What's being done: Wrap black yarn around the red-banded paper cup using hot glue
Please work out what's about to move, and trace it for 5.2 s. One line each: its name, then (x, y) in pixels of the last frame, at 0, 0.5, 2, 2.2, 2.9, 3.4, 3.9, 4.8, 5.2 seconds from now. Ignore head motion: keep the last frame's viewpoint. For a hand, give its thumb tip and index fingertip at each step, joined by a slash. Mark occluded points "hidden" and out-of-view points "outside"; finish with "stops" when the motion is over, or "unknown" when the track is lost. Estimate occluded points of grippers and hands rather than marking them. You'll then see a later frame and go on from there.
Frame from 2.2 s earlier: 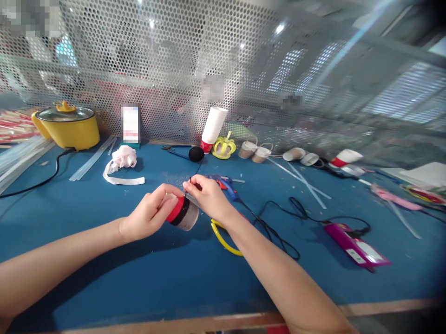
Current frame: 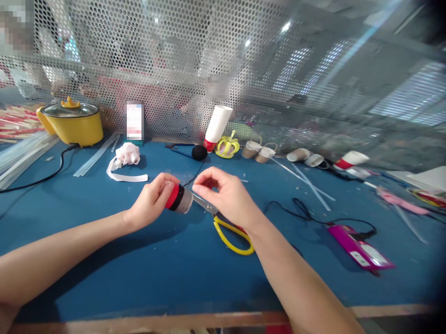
red-banded paper cup: (178, 199) (179, 202) (178, 200) (180, 200) (184, 210) stops
black yarn strand: (191, 181) (186, 190) (188, 186) (192, 179) (191, 185) (188, 184) (188, 179) stops
left hand: (171, 184)/(177, 184) (174, 187)/(180, 187) (175, 188)/(180, 187) (173, 186)/(178, 185) (181, 196)/(186, 191) (183, 196)/(188, 183) (181, 195)/(180, 199) stops
right hand: (193, 186)/(197, 187) (185, 195)/(189, 198) (186, 193)/(189, 198) (203, 176)/(208, 179) (188, 196)/(180, 194) (193, 185)/(177, 191) (186, 184)/(186, 193) (199, 192)/(202, 197) (202, 190)/(204, 197)

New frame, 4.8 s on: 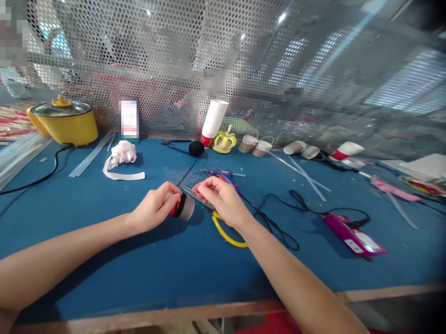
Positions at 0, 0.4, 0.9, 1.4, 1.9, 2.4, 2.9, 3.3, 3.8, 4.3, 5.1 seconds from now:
red-banded paper cup: (181, 206) (179, 206) (180, 203) (177, 203) (175, 201) (175, 201) (174, 200) (173, 199) (173, 198) (176, 201) (172, 199)
blue hot glue gun: (224, 175) (224, 175) (224, 175) (223, 177) (227, 169) (211, 196) (207, 203) (204, 208) (204, 210) (207, 197) (203, 211)
left hand: (178, 195)/(179, 196) (177, 194)/(178, 196) (177, 192)/(177, 194) (173, 186)/(175, 192) (171, 186)/(173, 191) (172, 185)/(172, 190) (172, 182)/(171, 189) (172, 182)/(171, 188) (172, 182)/(171, 188) (173, 184)/(172, 190) (171, 181)/(169, 188)
right hand: (196, 187)/(199, 193) (198, 185)/(201, 193) (210, 179)/(210, 185) (226, 186)/(226, 186) (225, 180)/(227, 181) (205, 206)/(209, 215) (204, 210)/(203, 211) (202, 213)/(205, 218) (202, 214)/(206, 221) (205, 206)/(204, 205) (201, 215)/(202, 220)

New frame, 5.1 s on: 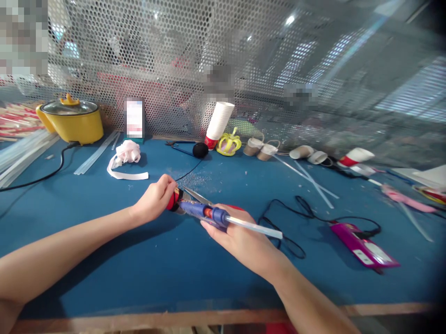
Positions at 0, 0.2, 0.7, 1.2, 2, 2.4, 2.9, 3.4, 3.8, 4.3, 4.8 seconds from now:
red-banded paper cup: (176, 200) (176, 201) (179, 203) (179, 202) (183, 205) (181, 203) (183, 207) stops
blue hot glue gun: (208, 214) (210, 212) (214, 198) (220, 182) (228, 181) (233, 180) stops
black yarn strand: (187, 173) (187, 173) (187, 173) (187, 173) (187, 173) (187, 180) (192, 182) (190, 182) stops
left hand: (175, 182)/(173, 190) (175, 183)/(174, 190) (175, 187)/(174, 193) (174, 188)/(173, 193) (175, 190)/(176, 195) (176, 188)/(179, 188) (177, 189)/(180, 189) (178, 195)/(182, 195) stops
right hand: (204, 218)/(206, 223) (205, 216)/(206, 220) (207, 207)/(206, 210) (213, 193)/(218, 197) unknown

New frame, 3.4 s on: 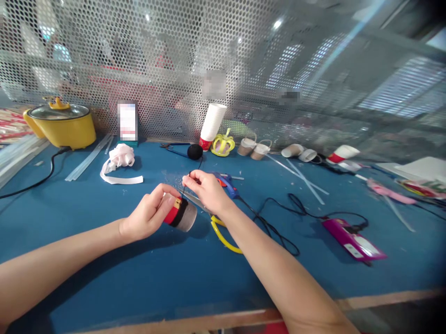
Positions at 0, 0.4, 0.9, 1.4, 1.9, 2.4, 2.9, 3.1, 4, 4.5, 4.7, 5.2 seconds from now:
blue hot glue gun: (225, 184) (225, 184) (225, 184) (225, 184) (225, 184) (225, 184) (225, 184) (225, 184) (221, 179) (228, 174) (219, 189) (211, 203)
black yarn strand: (185, 185) (186, 183) (185, 181) (183, 182) (183, 181) (185, 181) (177, 176) stops
left hand: (173, 198)/(176, 198) (171, 198)/(176, 197) (169, 198)/(176, 197) (171, 196)/(176, 196) (172, 199)/(177, 197) (172, 199)/(179, 186) (176, 189)/(182, 185) (177, 193)/(184, 189) (173, 196)/(174, 199) (172, 195)/(172, 197) stops
right hand: (183, 176)/(186, 186) (183, 177)/(187, 186) (178, 184)/(184, 192) (176, 186)/(184, 194) (174, 189)/(183, 197) (184, 174)/(181, 191) (181, 214)/(178, 197) (184, 196)/(178, 193) (224, 182)/(227, 183) (223, 186)/(223, 185) (213, 202)/(212, 203) (205, 214)/(215, 226)

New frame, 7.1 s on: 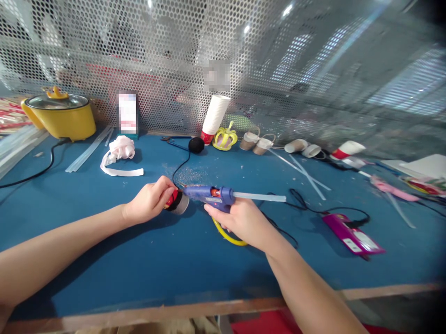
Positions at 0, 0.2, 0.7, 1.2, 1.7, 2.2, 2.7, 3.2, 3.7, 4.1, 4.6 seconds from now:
blue hot glue gun: (213, 195) (212, 197) (210, 203) (214, 193) (212, 192) (209, 202) (211, 190) (226, 166) (216, 171) (224, 173) (224, 173)
black yarn strand: (178, 168) (178, 168) (178, 168) (178, 168) (178, 168) (178, 168) (178, 168) (178, 168) (178, 168) (179, 171) (189, 179)
left hand: (172, 189)/(173, 191) (172, 187)/(173, 191) (172, 186)/(172, 189) (172, 190)/(173, 193) (173, 189)/(173, 193) (172, 186)/(172, 190) (172, 188)/(172, 192) (172, 187)/(172, 191) (171, 192)/(174, 195) (173, 200)/(177, 203) (171, 190)/(175, 188)
right hand: (206, 206)/(213, 216) (207, 207)/(209, 213) (206, 212)/(208, 217) (208, 204)/(213, 214) (206, 202)/(212, 212) (206, 213)/(208, 218) (204, 200)/(210, 209) (219, 175)/(223, 177) (209, 167)/(219, 177) (176, 172)/(169, 183) (190, 166)/(192, 172)

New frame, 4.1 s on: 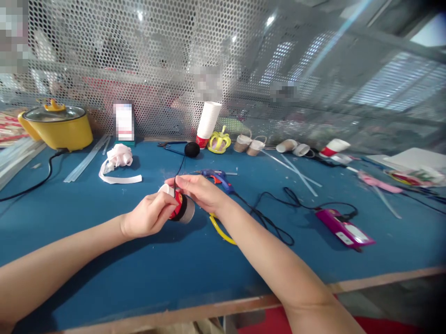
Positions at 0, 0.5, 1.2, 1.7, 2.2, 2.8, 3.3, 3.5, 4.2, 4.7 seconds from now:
red-banded paper cup: (181, 207) (179, 206) (183, 212) (182, 210) (180, 207) (175, 196) (175, 191) (174, 198) (177, 208) (175, 204)
black yarn strand: (176, 176) (186, 183) (185, 181) (184, 174) (183, 174) (180, 171) stops
left hand: (172, 204)/(176, 207) (169, 194)/(174, 192) (170, 202)/(177, 200) (169, 201)/(176, 199) (169, 192)/(174, 193) (163, 175)/(166, 177) (168, 177)/(172, 171) (172, 179)/(176, 177) (174, 190)/(173, 197) (170, 189)/(170, 194)
right hand: (174, 177)/(167, 188) (187, 171)/(189, 177) (181, 176)/(185, 185) (180, 179)/(184, 188) (173, 185)/(183, 194) (174, 184)/(182, 196) (181, 200)/(181, 182) (180, 211)/(181, 188) (207, 167)/(203, 175) (219, 182)/(220, 175)

